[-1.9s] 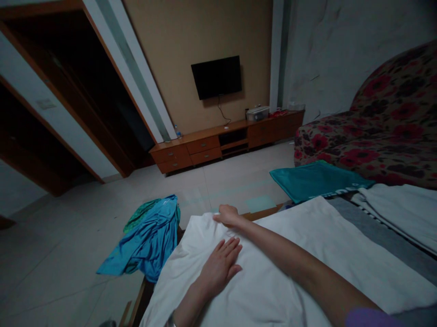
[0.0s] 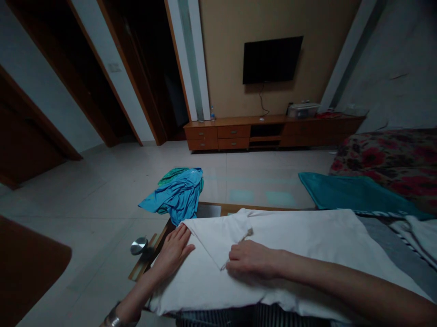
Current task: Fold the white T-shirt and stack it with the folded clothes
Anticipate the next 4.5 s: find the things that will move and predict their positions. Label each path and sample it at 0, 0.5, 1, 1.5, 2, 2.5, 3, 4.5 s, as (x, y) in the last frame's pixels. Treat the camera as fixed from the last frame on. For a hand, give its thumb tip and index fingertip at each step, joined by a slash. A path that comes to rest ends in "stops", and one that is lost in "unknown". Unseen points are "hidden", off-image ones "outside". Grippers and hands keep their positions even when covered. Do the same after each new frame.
left hand: (192, 245)/(194, 228) (191, 244)/(192, 228) (189, 244)/(190, 229) (184, 228)/(191, 224) (184, 226)/(189, 224) (182, 222)/(184, 223) (198, 228)/(202, 215) (159, 270)/(151, 257)
right hand: (238, 265)/(234, 267) (245, 211)/(244, 212) (245, 217)/(238, 206) (241, 212)/(237, 210) (249, 202)/(244, 204) (226, 256)/(227, 256) (222, 236)/(218, 223) (276, 261)/(265, 245)

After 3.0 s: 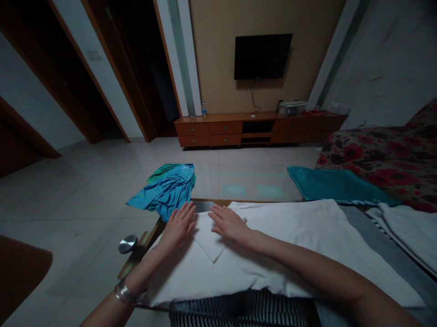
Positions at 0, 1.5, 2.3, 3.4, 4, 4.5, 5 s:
white T-shirt: (263, 250) (256, 251) (258, 247) (256, 249) (249, 236) (277, 233) (282, 230)
left hand: (190, 223)/(194, 210) (149, 267)/(141, 255) (174, 220)/(170, 222) (182, 254)/(179, 233) (260, 222)/(261, 210) (323, 197)/(332, 192) (326, 197)/(342, 198)
right hand: (214, 230)/(210, 217) (266, 250)/(256, 235) (327, 213)/(324, 207) (316, 241)/(310, 228) (374, 249)/(380, 252) (390, 267)/(381, 261) (383, 272)/(363, 260)

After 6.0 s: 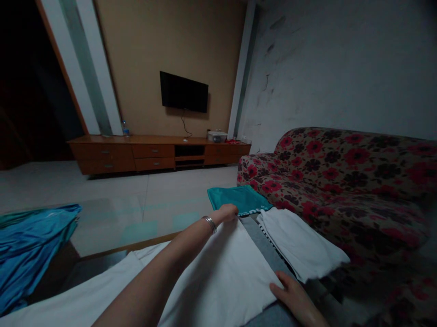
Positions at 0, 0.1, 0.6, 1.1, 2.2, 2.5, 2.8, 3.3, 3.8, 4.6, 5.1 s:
white T-shirt: (178, 291) (178, 293) (183, 293) (157, 320) hidden outside outside outside outside outside outside
left hand: (234, 218)/(235, 217) (231, 219)/(236, 218) (230, 216)/(235, 215) (232, 196)/(231, 195) outside/(22, 229) outside outside outside outside/(35, 326) outside unknown
right hand: (269, 283)/(267, 283) (266, 272)/(263, 267) (255, 260)/(252, 255) (256, 270)/(251, 265) unknown

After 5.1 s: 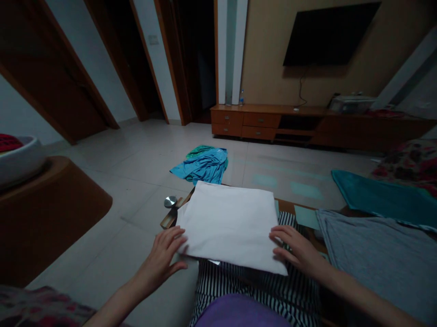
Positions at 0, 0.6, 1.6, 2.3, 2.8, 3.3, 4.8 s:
white T-shirt: (231, 224) (230, 224) (226, 223) (247, 220) (291, 177) (267, 226) (273, 219)
left hand: (185, 257)/(186, 241) (175, 229)/(182, 237) (203, 196)/(199, 192) unknown
right hand: (276, 251)/(268, 240) (278, 270)/(263, 262) (266, 200)/(267, 194) (302, 194)/(291, 188) (352, 234)/(327, 226) (316, 255)/(306, 254) (337, 253)/(331, 252)

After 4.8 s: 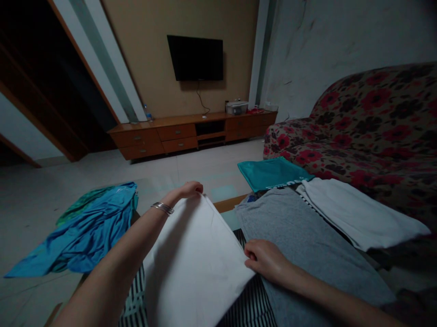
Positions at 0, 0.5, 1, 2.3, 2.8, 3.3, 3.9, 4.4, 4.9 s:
white T-shirt: (195, 263) (198, 264) (198, 265) (199, 268) (199, 266) (199, 267) (252, 233) (312, 254) (302, 251)
right hand: (252, 263)/(249, 264) (251, 270)/(252, 271) (252, 271)/(252, 272) (263, 273)/(263, 271) (248, 266)/(246, 252) (249, 276)/(240, 253) (349, 322)/(319, 320) (425, 290)/(401, 276) (401, 287)/(381, 275)

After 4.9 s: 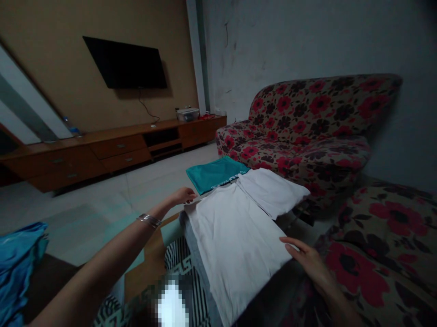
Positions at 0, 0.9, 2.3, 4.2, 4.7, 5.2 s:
white T-shirt: (236, 241) (233, 228) (216, 213) stops
blue shirt: (17, 263) (17, 263) (17, 263) outside outside (51, 292)
left hand: (199, 197)/(194, 201) outside (201, 255)/(200, 234) outside outside outside
right hand: (286, 244)/(281, 240) (290, 246)/(288, 248) (204, 208)/(198, 205) (101, 314)/(94, 322) unknown

